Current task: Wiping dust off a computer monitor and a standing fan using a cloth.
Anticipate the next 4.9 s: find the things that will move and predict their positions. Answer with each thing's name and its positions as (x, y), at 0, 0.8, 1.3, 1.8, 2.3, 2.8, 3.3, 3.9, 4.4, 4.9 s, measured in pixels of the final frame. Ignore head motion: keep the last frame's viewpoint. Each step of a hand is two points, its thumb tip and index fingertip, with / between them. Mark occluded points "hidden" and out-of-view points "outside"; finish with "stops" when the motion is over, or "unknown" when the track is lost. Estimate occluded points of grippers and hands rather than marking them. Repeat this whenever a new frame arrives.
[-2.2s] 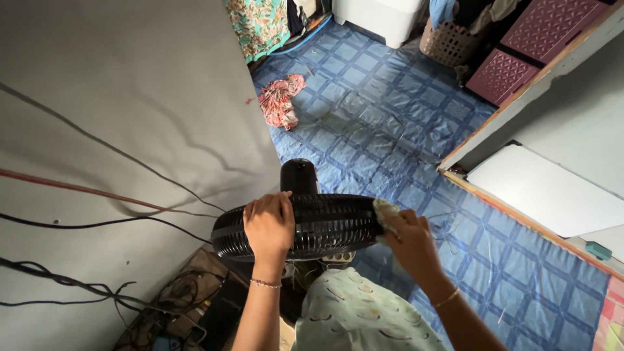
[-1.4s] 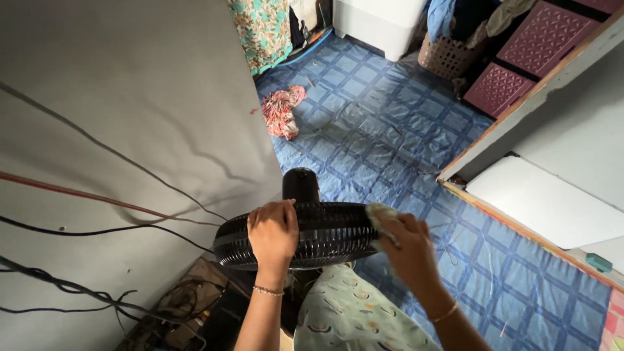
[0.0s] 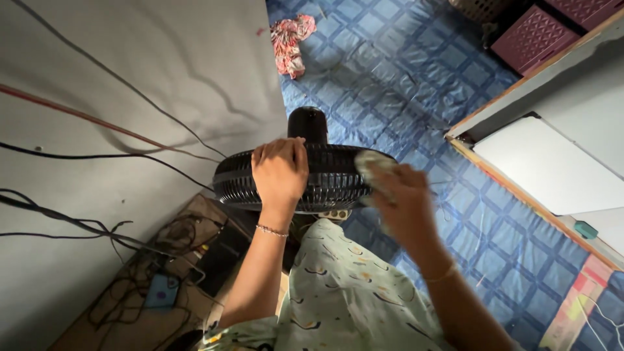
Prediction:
light green cloth: (373, 171) (345, 171) (403, 173) (405, 192) (384, 181) (374, 175) (406, 196) (407, 203) (404, 202) (377, 181)
right hand: (378, 195)/(378, 172) (351, 197)/(348, 170) (405, 189)/(402, 166) (409, 192)/(407, 177) (381, 197)/(376, 177) (381, 193)/(374, 169) (411, 188)/(411, 179) (409, 193)/(408, 184) (406, 195)/(403, 179) (386, 197)/(380, 171)

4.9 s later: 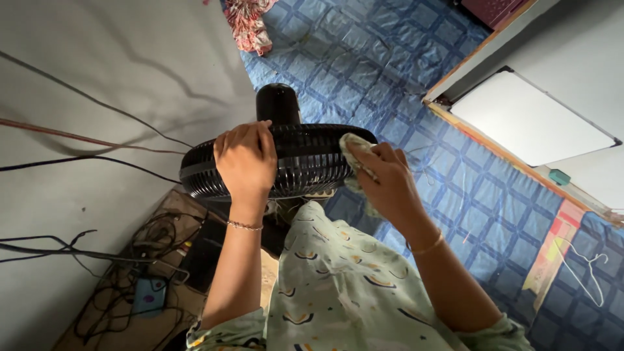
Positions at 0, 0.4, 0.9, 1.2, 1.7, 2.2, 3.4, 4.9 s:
light green cloth: (356, 156) (389, 181) (387, 172) (388, 189) (384, 188) (355, 154) (364, 144) (344, 254)
left hand: (261, 125)/(266, 127) (260, 124)/(264, 125) (261, 124)/(266, 125) (262, 123)/(268, 124) (261, 123)/(269, 124) (257, 125)/(264, 125) (258, 124)/(262, 127) (335, 254)/(316, 215)
right hand: (367, 172)/(358, 146) (390, 170)/(388, 162) (390, 173)/(383, 160) (389, 179)/(385, 170) (385, 175)/(382, 169) (363, 172)/(352, 147) (362, 163)/(360, 142) (345, 258)/(335, 249)

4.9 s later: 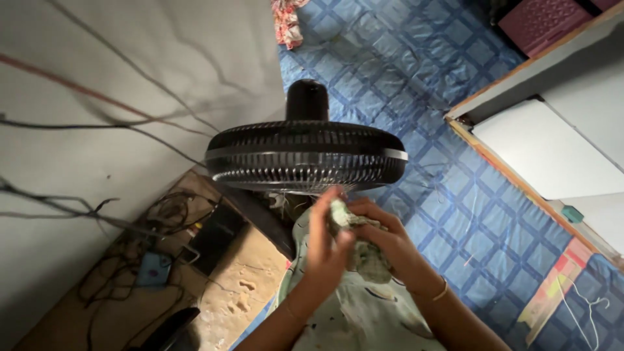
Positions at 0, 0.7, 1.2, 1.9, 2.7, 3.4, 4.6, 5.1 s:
light green cloth: (355, 234) (335, 231) (294, 219) (243, 158) (197, 169) (199, 169) (207, 167) (234, 163)
left hand: (349, 230)/(334, 192) (349, 243)/(317, 204) (314, 227)/(288, 207) (225, 172)/(240, 140) (193, 183)/(195, 153) (199, 181)/(198, 156) (206, 179)/(204, 157) (244, 170)/(234, 146)
right hand: (353, 239)/(345, 229) (370, 229)/(336, 188) (326, 243)/(300, 206) (363, 163)/(362, 139) (325, 152)/(317, 130) stops

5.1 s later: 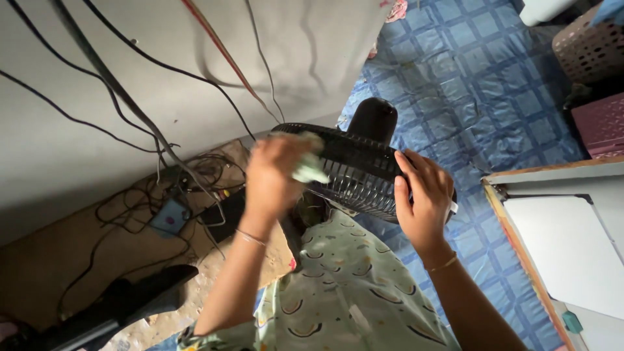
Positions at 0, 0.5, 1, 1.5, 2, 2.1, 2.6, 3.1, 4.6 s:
light green cloth: (308, 161) (379, 190) (304, 161) (263, 154) (321, 174) (294, 164) (334, 176) (259, 158) (320, 169)
left hand: (313, 169)/(316, 145) (362, 195)/(383, 175) (310, 163)/(307, 139) (258, 162)/(264, 142) (327, 179)/(330, 156) (296, 170)/(297, 150) (333, 183)/(344, 158) (255, 161)/(260, 137) (327, 169)/(331, 151)

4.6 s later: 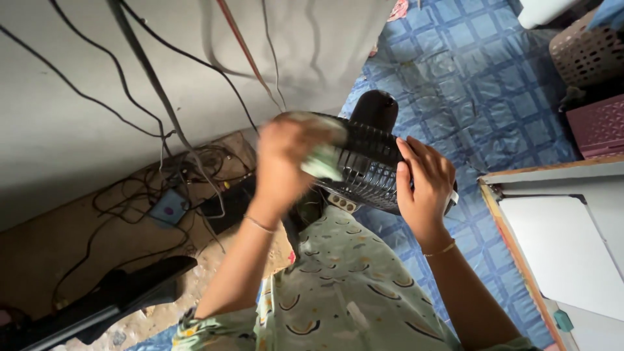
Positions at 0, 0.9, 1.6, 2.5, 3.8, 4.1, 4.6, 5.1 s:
light green cloth: (323, 153) (302, 142) (397, 181) (355, 154) (380, 155) (275, 126) (286, 127) (245, 140)
left hand: (330, 153)/(334, 134) (303, 144)/(312, 125) (395, 186)/(407, 164) (339, 166)/(361, 139) (369, 165)/(380, 140) (276, 129)/(274, 109) (287, 121)/(296, 110) (233, 130)/(236, 128)
right hand: (402, 163)/(400, 141) (401, 160)/(401, 137) (418, 158)/(418, 139) (417, 156)/(415, 141) (419, 157)/(416, 143) (419, 158)/(414, 143) (421, 164)/(416, 149) (422, 165)/(415, 148)

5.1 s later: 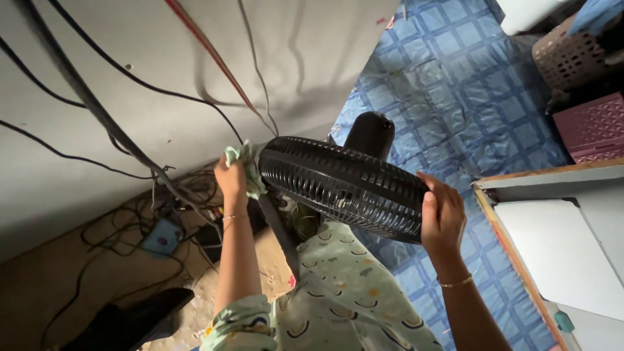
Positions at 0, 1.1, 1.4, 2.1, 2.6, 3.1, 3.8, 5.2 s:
light green cloth: (247, 167) (343, 180) (275, 161) (261, 152) (310, 155) (399, 184) (302, 213) (368, 217)
left hand: (235, 158)/(237, 156) (334, 190)/(340, 166) (272, 169)/(275, 150) (254, 157)/(259, 137) (309, 147)/(320, 132) (388, 188)/(404, 173) (297, 208)/(290, 183) (352, 241)/(360, 230)
right hand: (430, 193)/(422, 175) (436, 190)/(426, 175) (434, 189)/(425, 175) (434, 188)/(426, 174) (431, 189)/(424, 176) (435, 187)/(427, 173) (433, 206)/(442, 185) (387, 237)/(378, 194)

